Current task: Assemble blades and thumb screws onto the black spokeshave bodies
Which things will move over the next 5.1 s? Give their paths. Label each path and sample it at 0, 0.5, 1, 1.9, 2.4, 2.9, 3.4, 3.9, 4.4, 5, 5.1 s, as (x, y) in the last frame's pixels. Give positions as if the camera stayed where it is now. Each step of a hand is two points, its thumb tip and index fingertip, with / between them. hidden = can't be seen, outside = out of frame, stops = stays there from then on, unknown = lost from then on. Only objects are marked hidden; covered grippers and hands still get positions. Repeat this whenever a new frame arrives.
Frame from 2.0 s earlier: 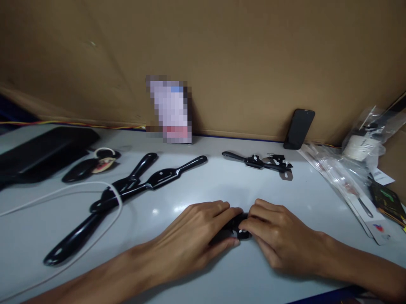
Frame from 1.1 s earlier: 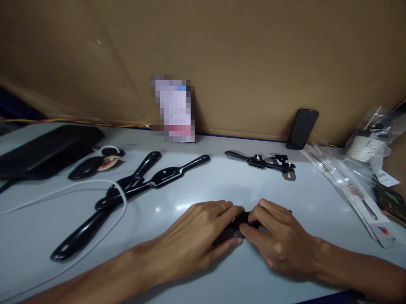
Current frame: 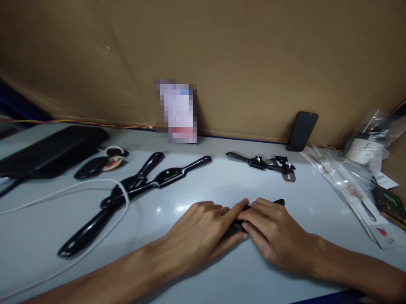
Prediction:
left hand: (241, 228)/(246, 205) (240, 229)/(237, 214) (236, 231)/(245, 205) (240, 229)/(243, 210) (239, 228)/(246, 205) (239, 229)/(238, 219) (240, 229)/(243, 213) (239, 229)/(246, 207) (238, 228)/(244, 208) (239, 228)/(243, 211) (239, 228)/(243, 212)
right hand: (247, 223)/(240, 232) (245, 219)/(243, 218) (246, 229)/(241, 223) (241, 221)/(250, 232) (245, 225)/(234, 221) (242, 220)/(249, 226) (242, 220)/(240, 226) (242, 218)/(236, 225) (242, 231)/(234, 224) (245, 225)/(240, 222) (247, 220)/(242, 221)

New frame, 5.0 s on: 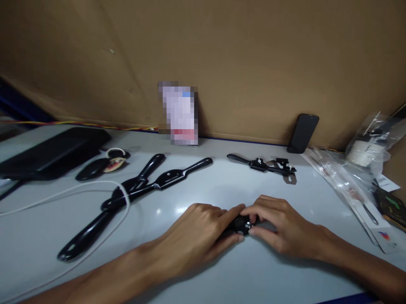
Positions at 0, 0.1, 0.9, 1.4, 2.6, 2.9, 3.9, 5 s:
right hand: (246, 227)/(240, 224) (247, 223)/(243, 224) (241, 226)/(243, 234) (248, 227)/(244, 235) (247, 226)/(243, 233) (249, 221)/(245, 230) (242, 223)/(239, 228) (249, 227)/(236, 226)

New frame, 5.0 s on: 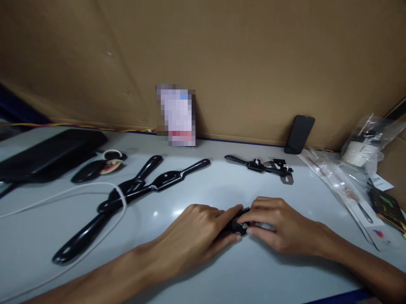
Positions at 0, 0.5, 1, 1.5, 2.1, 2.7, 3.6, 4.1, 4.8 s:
left hand: (238, 231)/(244, 209) (239, 232)/(240, 218) (237, 232)/(237, 219) (237, 232)/(242, 212) (239, 231)/(239, 213) (239, 230)/(243, 211) (237, 228)/(238, 218) (237, 226)/(240, 216) (237, 227)/(238, 221)
right hand: (246, 227)/(233, 227) (245, 232)/(235, 228) (244, 221)/(238, 228) (238, 220)/(254, 234) (254, 216)/(249, 223) (239, 226)/(253, 233) (254, 223)/(235, 218) (256, 225)/(246, 229) (258, 223)/(239, 220)

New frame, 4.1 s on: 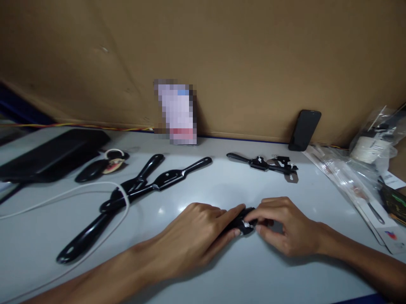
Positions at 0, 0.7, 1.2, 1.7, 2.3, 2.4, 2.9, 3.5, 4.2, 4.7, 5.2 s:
left hand: (240, 227)/(243, 216) (240, 227)/(241, 220) (239, 226)/(240, 220) (244, 233)/(243, 214) (239, 229)/(244, 207) (238, 228)/(245, 206) (239, 229)/(243, 209) (241, 230)/(241, 215) (236, 226)/(242, 219) stops
right hand: (259, 225)/(248, 229) (262, 224)/(242, 220) (260, 222)/(248, 225) (249, 228)/(249, 226) (247, 229)/(240, 219) (248, 228)/(237, 218) (249, 229)/(251, 234) (256, 226)/(255, 227) (252, 227)/(239, 224) (251, 229)/(251, 237) (256, 219)/(250, 215)

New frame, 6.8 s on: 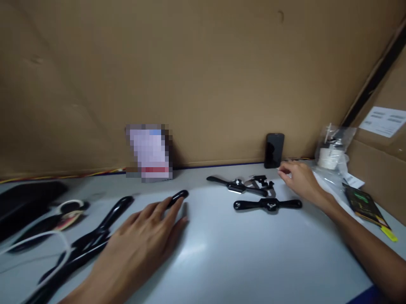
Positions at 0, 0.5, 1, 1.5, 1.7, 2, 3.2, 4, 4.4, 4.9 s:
black spokeshave with blade and thumb screw: (269, 205) (269, 206) (211, 186) stops
bare black spokeshave body: (141, 225) (197, 225) (214, 242) (217, 243) (218, 243) (217, 244) (221, 252) (221, 264) stops
black cap plate: (260, 179) (260, 179) (260, 179) (260, 179) (259, 179) (258, 180) (264, 185) (256, 207) (259, 204) (254, 217)
left hand: (183, 219)/(187, 201) (207, 263)/(227, 244) (194, 268)/(225, 244) (198, 256)/(227, 242) (198, 256)/(224, 243) (199, 234)/(201, 226) (207, 259)/(225, 239) (207, 275)/(227, 247) (203, 244)/(210, 228) (206, 253)/(219, 215)
right hand: (280, 172)/(278, 175) (295, 199)/(287, 200) (254, 202)/(249, 190) (261, 186)/(254, 186) (256, 192)/(249, 190) (250, 201)/(248, 179) (252, 202)/(255, 180) (237, 213)/(232, 185) (252, 200)/(252, 183) (253, 223)/(251, 218)

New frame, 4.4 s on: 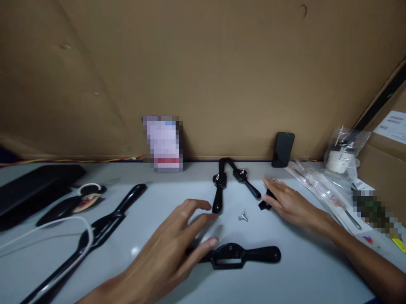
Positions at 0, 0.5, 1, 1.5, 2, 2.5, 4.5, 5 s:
bare black spokeshave body: (228, 255) (228, 255) (234, 271) (230, 264) (230, 260) (227, 260) (227, 275) (219, 263)
slotted steel blade: (291, 201) (291, 201) (291, 201) (291, 201) (291, 201) (291, 201) (254, 203) (255, 205)
black cap plate: (266, 203) (260, 215) (264, 214) (263, 211) (266, 205) (266, 205) hidden hidden
left hand: (212, 236)/(218, 221) (214, 245)/(228, 210) (217, 268)/(237, 257) (219, 260)/(226, 252) (216, 258)/(237, 249) (207, 271)/(230, 249) (218, 277)/(214, 285) (215, 260)/(229, 264)
right hand: (259, 198)/(259, 181) (259, 221)/(257, 215) (257, 196)/(251, 191) (262, 217)/(256, 210) (277, 182)/(273, 184) (286, 194)/(285, 191) (256, 203)/(252, 194) (254, 198)/(255, 197)

